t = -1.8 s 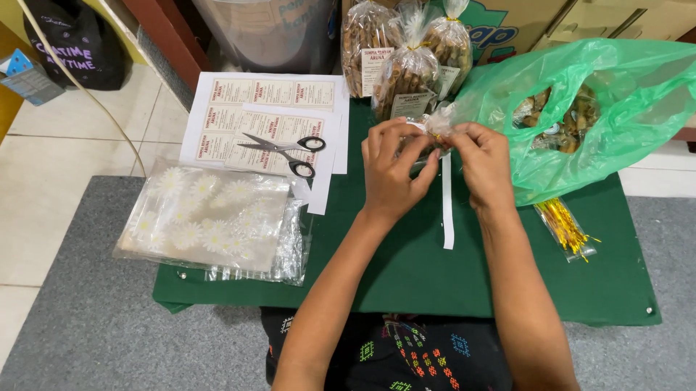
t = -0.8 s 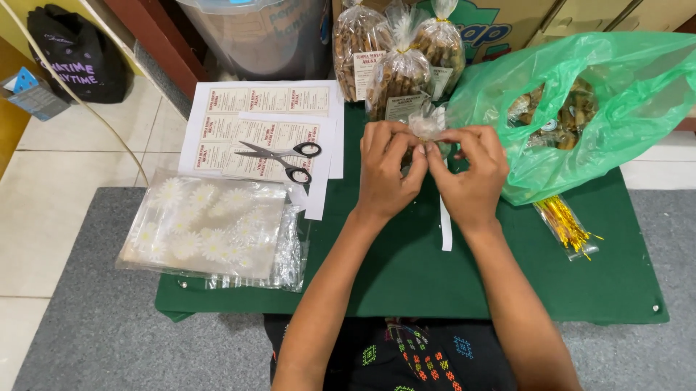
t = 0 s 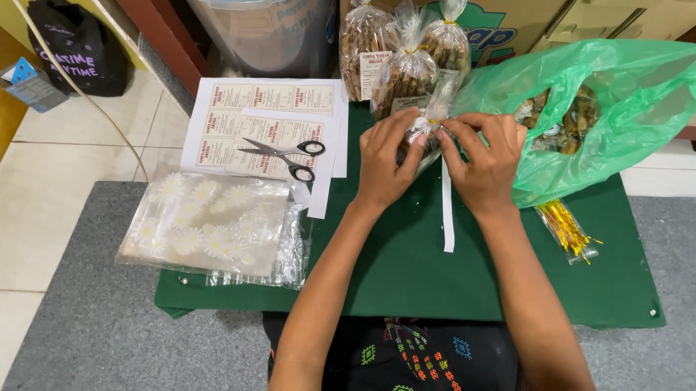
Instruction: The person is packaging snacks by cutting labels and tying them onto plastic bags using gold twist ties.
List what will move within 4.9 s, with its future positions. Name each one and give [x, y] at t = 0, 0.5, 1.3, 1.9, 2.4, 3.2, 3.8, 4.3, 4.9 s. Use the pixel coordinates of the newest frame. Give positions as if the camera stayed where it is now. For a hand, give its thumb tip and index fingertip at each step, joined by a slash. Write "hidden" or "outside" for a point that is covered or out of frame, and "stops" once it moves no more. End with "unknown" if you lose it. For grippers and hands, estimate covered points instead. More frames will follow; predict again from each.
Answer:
clear labelled snack bag with gold twist tie: [419, 147] [420, 147] [425, 146] [427, 148] stops
left hand: [424, 137]/[419, 111] [422, 139]/[422, 115] [433, 146]/[433, 135] [438, 133]/[436, 127] [441, 131]/[435, 129] [432, 132]/[427, 139] [432, 138]/[436, 132] [454, 148]/[439, 139] [435, 133]/[435, 137]
right hand: [442, 126]/[444, 122] [445, 120]/[454, 127] [449, 124]/[443, 135] [444, 124]/[444, 127] [450, 126]/[442, 132] [448, 130]/[453, 121] [449, 132]/[447, 135] [455, 134]/[454, 143] [447, 141]/[447, 140]

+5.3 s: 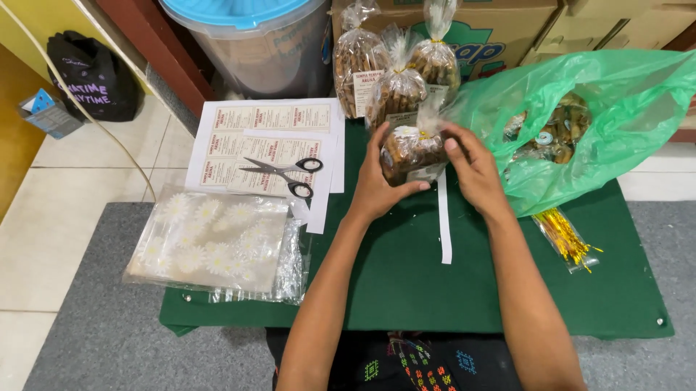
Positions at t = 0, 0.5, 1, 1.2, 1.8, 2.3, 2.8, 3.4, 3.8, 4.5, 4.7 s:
clear labelled snack bag with gold twist tie: [413, 155] [410, 161] [410, 169] [413, 170] [417, 174] [430, 172] [431, 171] [404, 156] [395, 152] [401, 156] [403, 156]
left hand: [429, 182]/[388, 123] [413, 179]/[389, 135] [416, 187]/[396, 141] [418, 188]/[400, 136] [404, 157]/[412, 144] [423, 162]/[420, 151] [422, 158]/[422, 156] [371, 151]/[375, 136] [389, 154]/[386, 145] [381, 152]/[393, 147] [401, 164]/[396, 146]
right hand: [448, 141]/[443, 127] [443, 150]/[442, 148] [443, 153]/[442, 150] [448, 152]/[450, 151] [453, 152]/[454, 152] [468, 146]/[471, 143] [456, 160]/[458, 159] [449, 166]/[448, 132] [409, 184]/[420, 138] [421, 187]/[424, 148] [435, 182]/[427, 149]

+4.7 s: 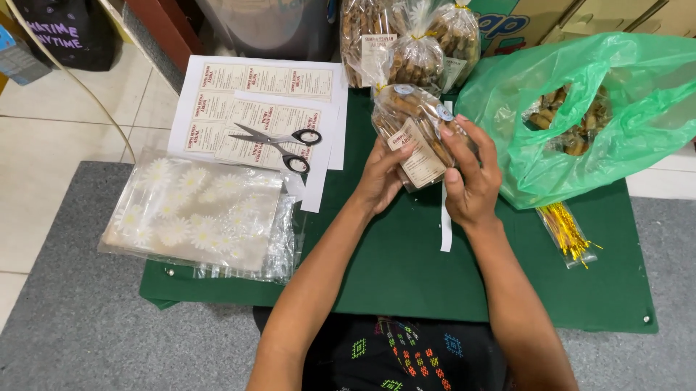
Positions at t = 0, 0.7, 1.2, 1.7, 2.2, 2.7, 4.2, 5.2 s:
clear labelled snack bag with gold twist tie: [413, 136] [418, 134] [414, 137] [414, 135] [437, 145] [434, 144] [416, 147] [449, 163]
left hand: [409, 145]/[403, 124] [386, 137]/[381, 110] [382, 136]/[383, 112] [381, 135]/[381, 114] [440, 203]/[404, 115] [426, 178]/[397, 105] [428, 152]/[395, 114] [434, 155]/[437, 142]
right hand: [451, 169]/[444, 130] [456, 142]/[464, 121] [436, 161]/[456, 124] [438, 163]/[455, 126] [444, 147]/[465, 119] [455, 143]/[466, 123] [449, 137]/[507, 76] [495, 151]/[507, 147]

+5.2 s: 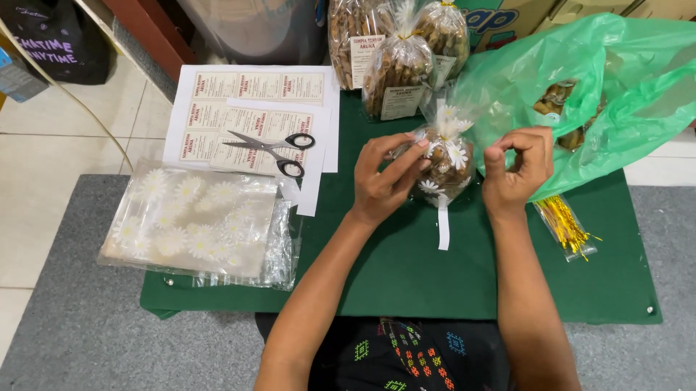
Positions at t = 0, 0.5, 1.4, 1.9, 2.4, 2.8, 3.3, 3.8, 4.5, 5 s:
clear labelled snack bag with gold twist tie: [442, 163] [429, 160] [427, 158] [420, 159] [421, 160] [419, 159] [421, 160] [414, 148] [399, 149] [428, 151]
left hand: [427, 156]/[428, 142] [416, 156]/[424, 154] [408, 151]/[412, 146] [395, 141]/[397, 151] [402, 143]/[406, 137] [403, 133]/[403, 140] [401, 132]/[403, 135] [412, 160]/[391, 116] [410, 165]/[367, 98] [414, 162]/[386, 117]
right hand: [488, 149]/[501, 144] [448, 152]/[451, 143] [452, 150]/[453, 141] [447, 152]/[449, 142] [464, 142]/[460, 138] [455, 143]/[451, 140] [462, 141]/[458, 138] [460, 138]/[457, 140] [427, 152]/[436, 144] [422, 164]/[460, 133]

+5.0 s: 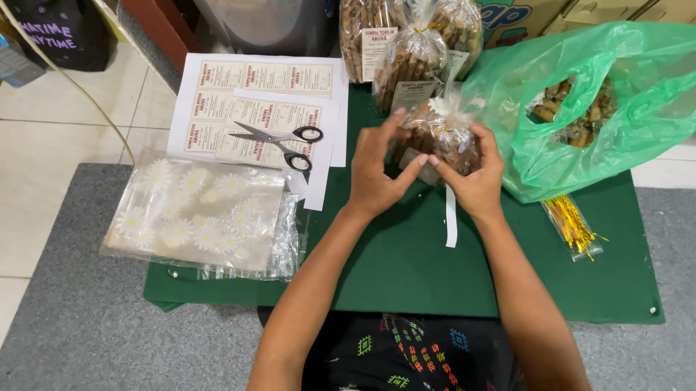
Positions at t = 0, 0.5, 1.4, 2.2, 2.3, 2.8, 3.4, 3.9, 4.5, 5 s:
clear labelled snack bag with gold twist tie: [438, 144] [414, 154] [418, 153] [431, 150] [432, 150] [435, 147] [438, 140] [420, 133] [419, 133] [443, 113]
left hand: [425, 155]/[399, 109] [415, 168]/[399, 117] [423, 157]/[404, 128] [428, 148]/[429, 131] [426, 143]/[428, 132] [427, 143]/[428, 132] [435, 163]/[390, 91] [399, 130]/[400, 119] [380, 128]/[385, 104] [390, 145]/[391, 149]
right hand: [430, 158]/[469, 128] [462, 139]/[462, 126] [460, 134]/[459, 130] [472, 122]/[473, 126] [477, 125]/[476, 125] [477, 126]/[479, 125] [487, 117]/[491, 114] [448, 142]/[463, 98] [443, 147]/[453, 112] [475, 126]/[477, 105]

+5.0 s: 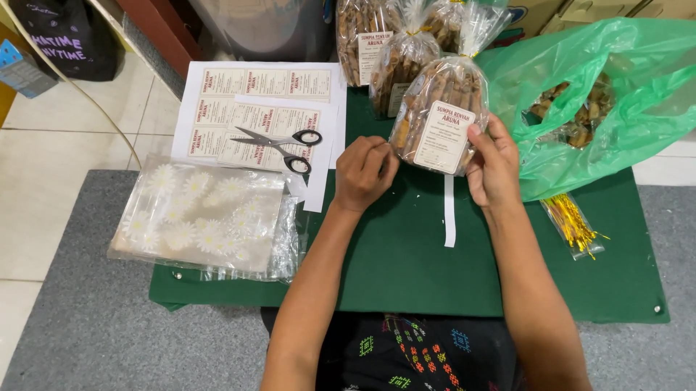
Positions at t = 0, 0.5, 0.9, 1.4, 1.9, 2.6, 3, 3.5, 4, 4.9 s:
clear labelled snack bag with gold twist tie: [442, 115] [423, 123] [410, 115] [410, 110] [417, 117] [393, 112] [413, 123] [455, 121] [434, 108] [459, 76]
clear labelled snack bag with gold twist tie: [401, 71] [401, 71] [401, 71] [401, 71] [401, 71] [401, 71] [401, 71] [401, 71] [403, 49] [377, 38]
left hand: [389, 147]/[389, 150] [399, 144]/[387, 110] [383, 140]/[375, 108] [390, 146]/[362, 106] [402, 151]/[366, 102] [377, 136]/[349, 102] [400, 146]/[375, 108] [440, 146]/[423, 111] [387, 94]/[368, 61] [392, 107]/[393, 104]
right hand: [473, 127]/[475, 107] [453, 134]/[460, 110] [429, 183]/[469, 125] [462, 147]/[467, 134] [456, 146]/[462, 134] [459, 144]/[467, 114] [476, 123]/[467, 112] [452, 134]/[478, 104] [436, 112]/[456, 79] [460, 79]/[484, 54]

